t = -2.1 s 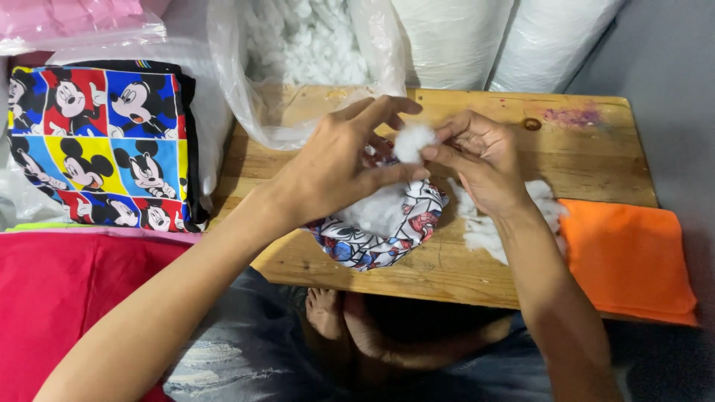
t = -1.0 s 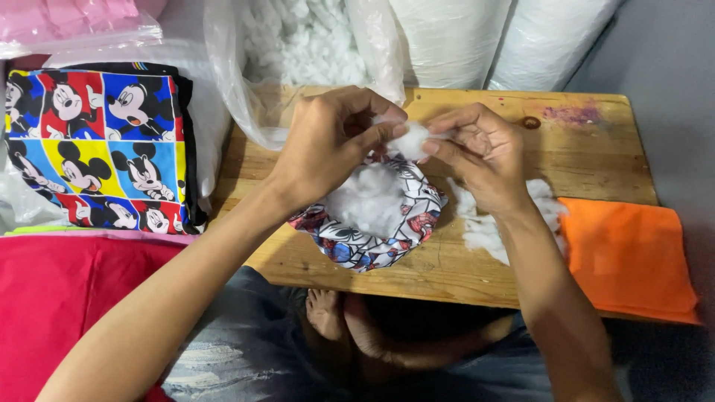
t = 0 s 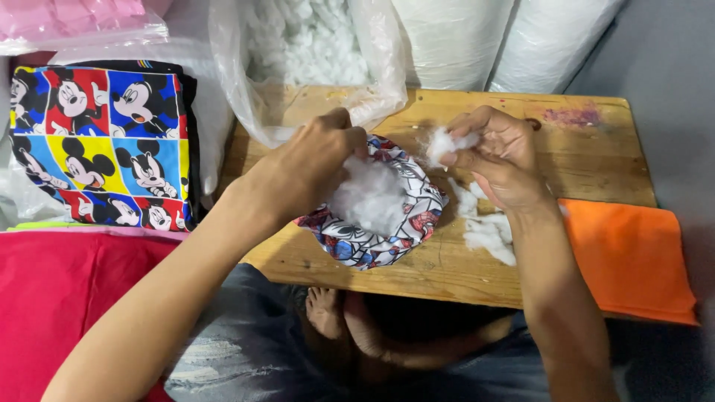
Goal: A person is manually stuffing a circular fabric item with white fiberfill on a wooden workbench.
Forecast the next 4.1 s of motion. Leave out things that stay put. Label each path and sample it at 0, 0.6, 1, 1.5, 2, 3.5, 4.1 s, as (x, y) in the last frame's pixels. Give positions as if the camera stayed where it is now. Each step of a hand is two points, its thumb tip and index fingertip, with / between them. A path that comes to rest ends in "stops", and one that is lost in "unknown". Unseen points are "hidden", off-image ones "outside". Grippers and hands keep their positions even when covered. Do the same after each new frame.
small white fiberfill tuft: (447, 144) (441, 139) (425, 148) (416, 150) (414, 154) (426, 139) (422, 144)
left hand: (341, 176)/(357, 160) (345, 179)/(357, 174) (430, 187)/(422, 122) (421, 157)/(386, 159) (408, 138)/(415, 137) (407, 132)/(404, 132) (415, 156)/(438, 120)
right hand: (444, 156)/(460, 137) (437, 153)/(447, 133) (425, 163)/(451, 153) (421, 166)/(426, 143) (424, 161)/(431, 149) (424, 156)/(440, 125) (426, 143)/(425, 135)

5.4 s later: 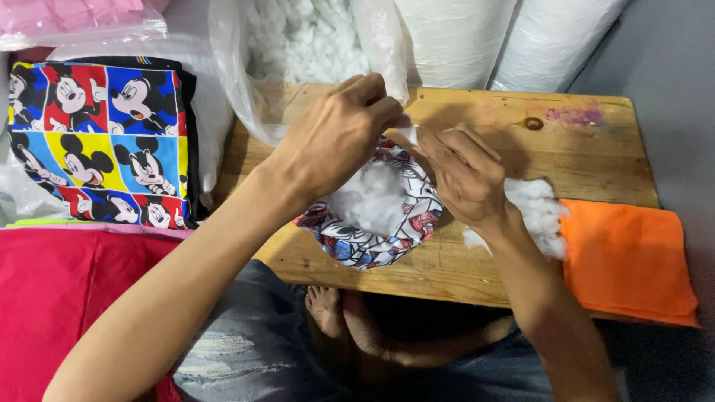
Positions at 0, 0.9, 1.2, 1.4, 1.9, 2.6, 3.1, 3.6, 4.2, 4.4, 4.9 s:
round Spider-Man print fabric cover: (370, 208) (370, 208) (370, 208) (370, 208) (358, 193) (359, 200) (351, 212) (342, 213) (355, 207) (361, 200) (356, 201)
small white fiberfill tuft: (406, 132) (413, 160) (408, 212) (407, 210) hidden hidden hidden hidden hidden hidden hidden
left hand: (392, 129)/(399, 118) (382, 221)/(383, 224) (371, 235)/(381, 239) (384, 246)/(388, 241) (331, 175)/(286, 144) (319, 188)/(286, 211) (341, 183)/(319, 205) (320, 181)/(303, 196) (308, 177)/(299, 195) (307, 167)/(297, 186) (296, 196)/(280, 205)
right hand: (428, 139)/(418, 132) (424, 165)/(427, 151) (415, 212)/(414, 204) (416, 210)/(417, 201) (413, 209)/(398, 201) (400, 228)/(397, 229) (371, 241)/(364, 229) (384, 208)/(373, 208) (416, 191)/(443, 164) (427, 177)/(441, 162) (421, 193)/(434, 174)

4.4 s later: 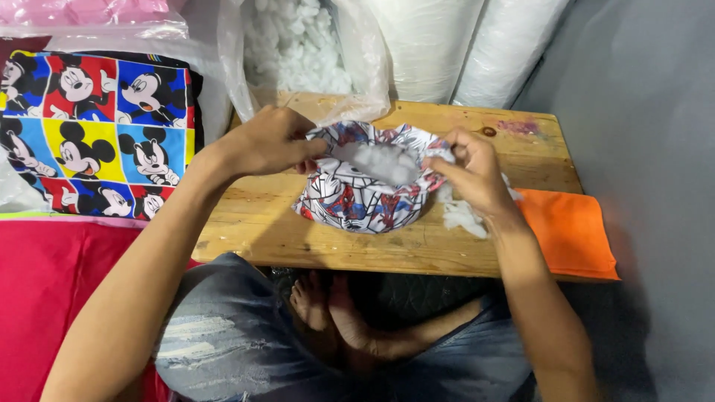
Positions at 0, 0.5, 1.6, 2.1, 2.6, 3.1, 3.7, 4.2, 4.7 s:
round Spider-Man print fabric cover: (370, 179) (360, 184) (374, 193) stops
white fiberfill clump: hidden hidden (507, 183) (499, 173) (491, 163) (486, 193) (539, 156) (530, 135) (415, 104)
loose pile of white fiberfill: (471, 210) (471, 210) (483, 189) (470, 216) (479, 201) (475, 202) (485, 196) (464, 202) (464, 202)
left hand: (329, 147)/(316, 167) (314, 175)/(297, 185) (405, 143)/(383, 81) (436, 148)/(463, 147) (404, 147)/(405, 120) (399, 147)/(405, 116) (392, 149)/(404, 133) (424, 151)/(429, 124) (390, 118)/(394, 97)
right hand: (420, 162)/(431, 150) (411, 180)/(421, 164) (508, 183)/(515, 175) (474, 196)/(465, 186) (488, 157)/(491, 152) (442, 226)/(451, 196) (548, 153)/(547, 140) (536, 141)/(523, 112) (428, 82)/(400, 78)

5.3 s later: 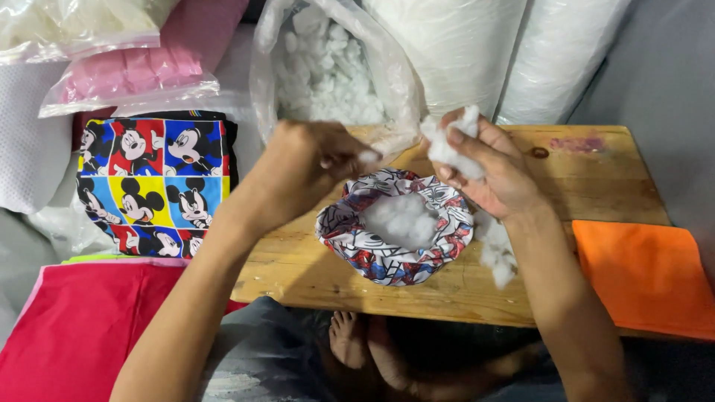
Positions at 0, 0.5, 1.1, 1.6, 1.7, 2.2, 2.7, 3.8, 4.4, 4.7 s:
white fiberfill clump: (454, 143) (452, 182) (447, 183) (441, 194) (442, 193) (455, 184) (463, 179) (445, 184) (450, 186) (461, 182)
left hand: (364, 169)/(370, 165) (429, 219)/(417, 168) (407, 175)/(405, 175) (438, 213)/(441, 170) (426, 198)/(443, 174) (397, 199)/(399, 196) (421, 238)/(422, 228) (419, 186)/(415, 181) (418, 180)/(418, 178) (402, 147)/(397, 155)
right hand: (447, 134)/(440, 123) (436, 196)/(446, 184) (440, 185)/(441, 177) (423, 208)/(417, 192) (419, 207)/(415, 185) (435, 195)/(444, 174) (436, 180)/(451, 165) (429, 196)/(431, 181) (431, 194)/(437, 185) (453, 201)/(459, 190)

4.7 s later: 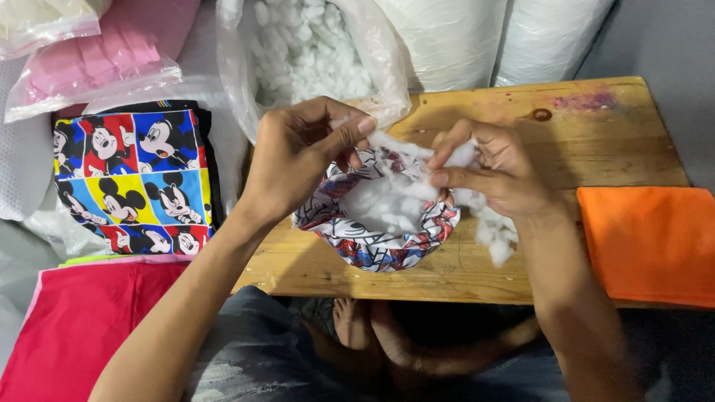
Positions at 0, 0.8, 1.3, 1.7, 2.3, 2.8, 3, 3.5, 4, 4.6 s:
white fiberfill clump: (441, 160) (437, 167) (448, 181) (466, 145) (456, 148) (445, 158) (438, 163) stops
left hand: (370, 125)/(367, 134) (407, 166)/(412, 151) (298, 75)/(294, 58) (370, 199)/(379, 189) (363, 220)/(368, 219) (396, 165)/(406, 156) (401, 164)/(398, 158) (420, 198)/(412, 126) (399, 147)/(391, 151) (393, 148)/(396, 140)
right hand: (435, 181)/(441, 169) (426, 189)/(438, 148) (450, 188)/(441, 185) (468, 153)/(472, 134) (447, 151)/(458, 132) (431, 162)/(426, 149) (420, 195)/(419, 160) (423, 162)/(440, 151) (423, 159)/(429, 150) (422, 165)/(425, 156)

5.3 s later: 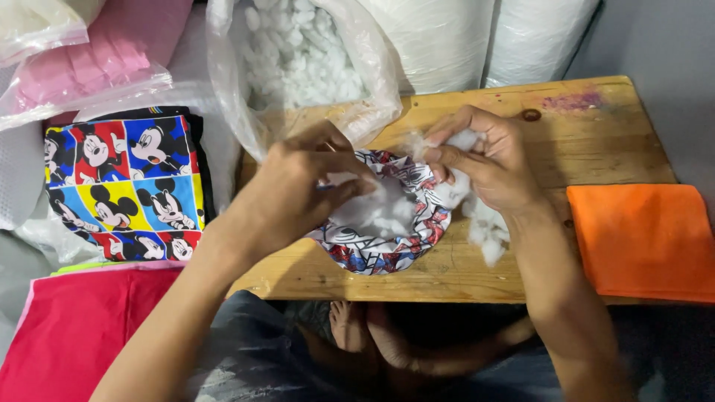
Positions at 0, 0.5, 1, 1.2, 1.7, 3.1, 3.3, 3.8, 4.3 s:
white fiberfill clump: (450, 162) (452, 164) (434, 170) (437, 171) (428, 167) (432, 167) (429, 167) (419, 166) (426, 172)
left hand: (368, 189)/(377, 181) (373, 221)/(368, 211) (416, 180)/(417, 129) (406, 166)/(420, 150) (419, 179)/(411, 118) (388, 158)/(402, 127) (385, 156)/(398, 145) (405, 182)/(395, 146) (392, 170)/(407, 135)
right hand: (426, 157)/(434, 144) (425, 152)/(431, 145) (419, 165)/(431, 141) (437, 168)/(451, 139) (415, 156)/(434, 145) (418, 144)/(423, 135) (418, 150)/(421, 120) (402, 155)/(404, 142) (413, 148)/(413, 136)

